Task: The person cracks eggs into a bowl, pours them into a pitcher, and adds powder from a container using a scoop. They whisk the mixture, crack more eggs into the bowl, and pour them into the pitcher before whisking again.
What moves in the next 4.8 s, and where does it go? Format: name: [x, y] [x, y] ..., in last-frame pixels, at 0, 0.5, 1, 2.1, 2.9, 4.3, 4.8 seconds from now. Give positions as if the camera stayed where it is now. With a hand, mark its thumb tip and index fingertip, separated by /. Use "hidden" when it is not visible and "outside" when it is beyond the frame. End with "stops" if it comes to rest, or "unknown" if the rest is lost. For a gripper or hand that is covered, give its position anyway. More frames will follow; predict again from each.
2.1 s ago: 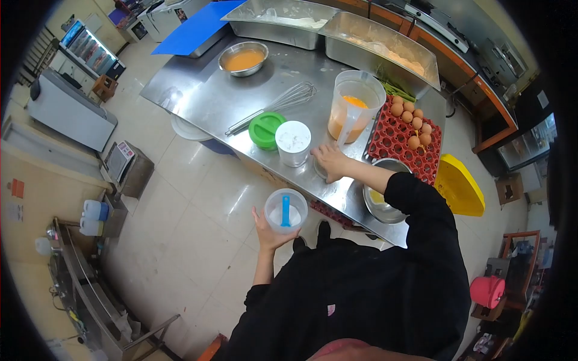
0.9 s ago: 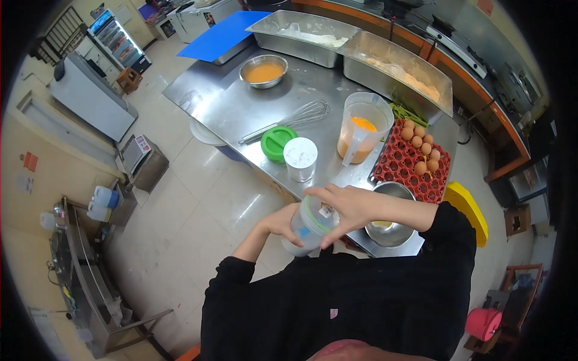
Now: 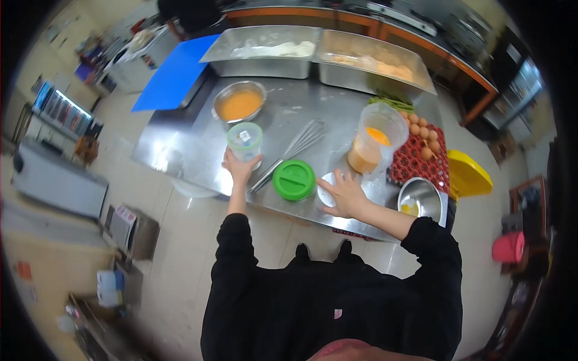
clear jar of white powder: [329, 196] [341, 202] [328, 209] [341, 203] [343, 202] stops
white round jar lid: [331, 190] [345, 195] [377, 209] [357, 187] stops
powder-dusted blue scoop: hidden hidden [328, 211] [340, 209] [356, 209] [362, 206] [400, 128]
left hand: [260, 156]/[230, 145] [351, 220]/[333, 187] [334, 226]/[323, 192] [343, 217]/[337, 184] [341, 216]/[338, 183] [343, 214]/[338, 179] [347, 219]/[339, 183]
right hand: [326, 208]/[319, 179] [334, 211]/[340, 181] [362, 229]/[375, 192] [351, 211]/[355, 206] [373, 207]/[373, 208] [380, 204]/[378, 209] [415, 144]/[413, 139]

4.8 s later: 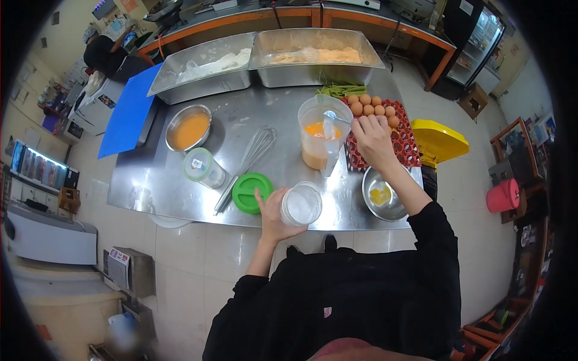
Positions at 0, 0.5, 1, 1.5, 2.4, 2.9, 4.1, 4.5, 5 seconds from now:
clear jar of white powder: [301, 206] [295, 204] [290, 216] [292, 215] [273, 238] [308, 238] [299, 191] [296, 188] [283, 174]
white round jar lid: [308, 189] [308, 189] [308, 189] [308, 189] [307, 201] [314, 220] [297, 182] [297, 182] [281, 164]
powder-dusted blue scoop: [338, 118] [313, 170] [346, 123] [324, 160] [276, 238] hidden hidden hidden hidden
metal whisk: [244, 167] [244, 167] [244, 167] [244, 167] [244, 167] [244, 167] [245, 167] [246, 162] [222, 154]
left hand: [306, 223]/[287, 190] [303, 221]/[280, 192] [302, 229]/[275, 202] [303, 227]/[278, 200] [288, 247]/[260, 222] [307, 251]/[312, 215] [229, 202]/[222, 191] [234, 194]/[226, 195] [242, 203]/[242, 194]
right hand: [360, 131]/[355, 126] [341, 165]/[343, 171] [369, 131]/[370, 133] [354, 160]/[354, 164] [306, 224]/[318, 193] [330, 240]/[305, 226] [288, 209]/[282, 173] [298, 203]/[301, 181] [262, 214]/[250, 203]

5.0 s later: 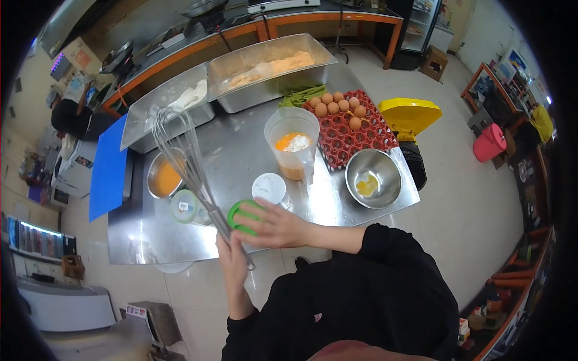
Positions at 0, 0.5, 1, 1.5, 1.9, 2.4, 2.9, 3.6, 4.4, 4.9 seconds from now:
metal whisk: [203, 191] [289, 144] [402, 76] [381, 102] [357, 147] [336, 268] [341, 319] [398, 279] [412, 261] [417, 278]
clear plastic pitcher of eggs: [293, 143] [293, 143] [292, 142] [302, 149] [316, 176] [316, 286] [318, 307] [370, 279] [391, 260] [393, 263]
left hand: [234, 233]/[232, 225] [280, 204]/[266, 190] [315, 174]/[301, 168] [316, 169]/[309, 172] [334, 205]/[320, 209] [315, 325]/[303, 325] [317, 342]/[311, 342] [361, 311]/[354, 310] [387, 291]/[380, 293] [385, 292]/[376, 295]
right hand: [255, 239]/[240, 232] [287, 167]/[281, 181] [423, 71]/[437, 58] [429, 69]/[400, 61] [385, 111]/[381, 111] [345, 280]/[354, 287] [344, 337]/[352, 336] [413, 258]/[420, 265] [432, 259]/[436, 262] [446, 272]/[445, 272]

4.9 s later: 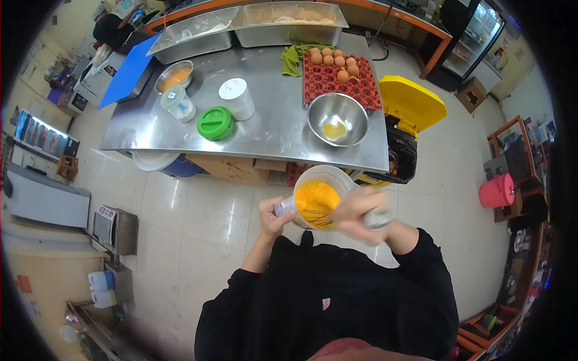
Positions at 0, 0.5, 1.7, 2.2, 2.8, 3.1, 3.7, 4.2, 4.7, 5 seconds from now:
metal whisk: [339, 217] [345, 190] [307, 208] [317, 199] [289, 76] [269, 15] [270, 23] [280, 40] [314, 67] [327, 81]
clear plastic pitcher of eggs: [323, 197] [325, 203] [294, 188] [297, 186] [276, 125] [276, 90] [274, 77] stops
green pitcher lid: [215, 123] [215, 123] [215, 123] [215, 123] [215, 123] [215, 123] [215, 123] [215, 123] [214, 117] [209, 110]
left hand: [295, 211]/[287, 215] [292, 217]/[288, 216] [265, 208]/[261, 215] [267, 207]/[262, 213] [246, 136]/[247, 144] [249, 94]/[249, 104] [256, 80]/[251, 91] [251, 88]/[238, 77] [223, 132]/[210, 107] [201, 104]/[210, 109]
right hand: [360, 193]/[360, 195] [389, 160]/[383, 165] [334, 182]/[327, 184] [382, 154]/[370, 152] [277, 31]/[295, 40] outside [278, 3]/[289, 11] [297, 23]/[305, 34] [372, 65]/[359, 79] [388, 89]/[370, 99]

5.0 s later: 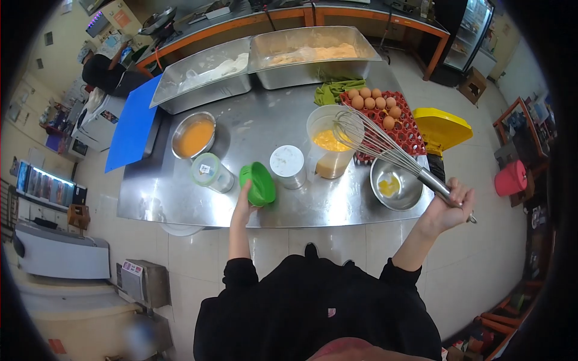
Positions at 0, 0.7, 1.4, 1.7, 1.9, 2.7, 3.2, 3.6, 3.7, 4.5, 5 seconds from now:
clear jar of white powder: [291, 173] [291, 173] [291, 173] [291, 173] [291, 173] [281, 156] [272, 131] stops
white round jar lid: [286, 161] [286, 161] [286, 161] [286, 161] [286, 161] [276, 142] [266, 122] stops
metal whisk: [411, 167] [391, 156] [277, 197] [283, 195] [281, 189] stops
brown egg: [388, 123] [388, 123] [388, 123] [388, 123] [388, 123] [388, 123] [388, 123] [388, 123] [387, 122] [424, 142] [422, 138]
brown egg: [358, 103] [358, 103] [358, 103] [358, 103] [358, 103] [358, 103] [358, 103] [358, 103] [358, 103] [359, 100] [378, 112]
left hand: [248, 181]/[255, 180] [266, 198]/[243, 192] [253, 181]/[248, 177] [267, 186]/[262, 187] [263, 181]/[255, 184] [266, 184]/[251, 182] [308, 206]/[297, 198] [395, 142]/[390, 127] [394, 133]/[389, 119] [363, 104]/[358, 93] [380, 106]/[373, 104]
right hand: [474, 191]/[462, 204] [440, 200]/[431, 203] [334, 208]/[322, 213] [325, 209]/[314, 209] [317, 204]/[302, 208] [272, 167]/[270, 150] [395, 187]/[402, 187] [396, 129]/[391, 114] [395, 128]/[388, 114] [428, 140]/[425, 132] [429, 135]/[422, 129]

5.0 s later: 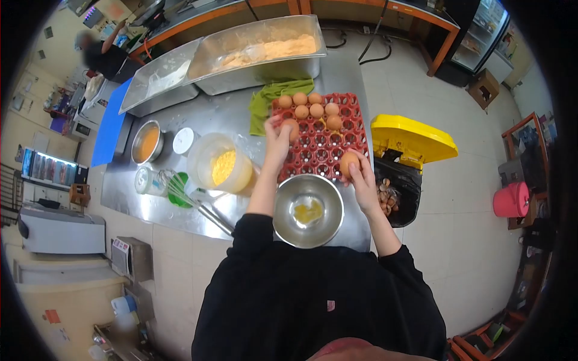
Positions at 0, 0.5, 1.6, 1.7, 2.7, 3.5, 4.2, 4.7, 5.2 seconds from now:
brown egg: [350, 164] [316, 182] [303, 200] [306, 197] hidden hidden hidden hidden hidden
brown egg: [289, 130] [294, 190] [274, 201] [279, 199] [269, 199] [288, 177] [279, 208] [292, 202] [272, 194]
brown egg: [331, 109] [331, 109] [331, 109] [331, 109] [333, 108] [303, 171] [295, 208] [307, 200] [395, 193]
left hand: [288, 124]/[286, 120] [285, 185]/[293, 179] [292, 210]/[279, 192] [300, 207]/[287, 188] [278, 193]/[273, 189] [275, 167]/[289, 165] [290, 211]/[287, 198] [303, 205]/[296, 192] [291, 193]/[279, 185]
right hand: [350, 165]/[348, 153] [319, 181]/[311, 172] [308, 210]/[297, 186] [307, 206]/[299, 184] [325, 107]/[331, 102] [311, 166]/[300, 161] [306, 220]/[295, 202] [307, 208]/[301, 192] [391, 191]/[398, 184]

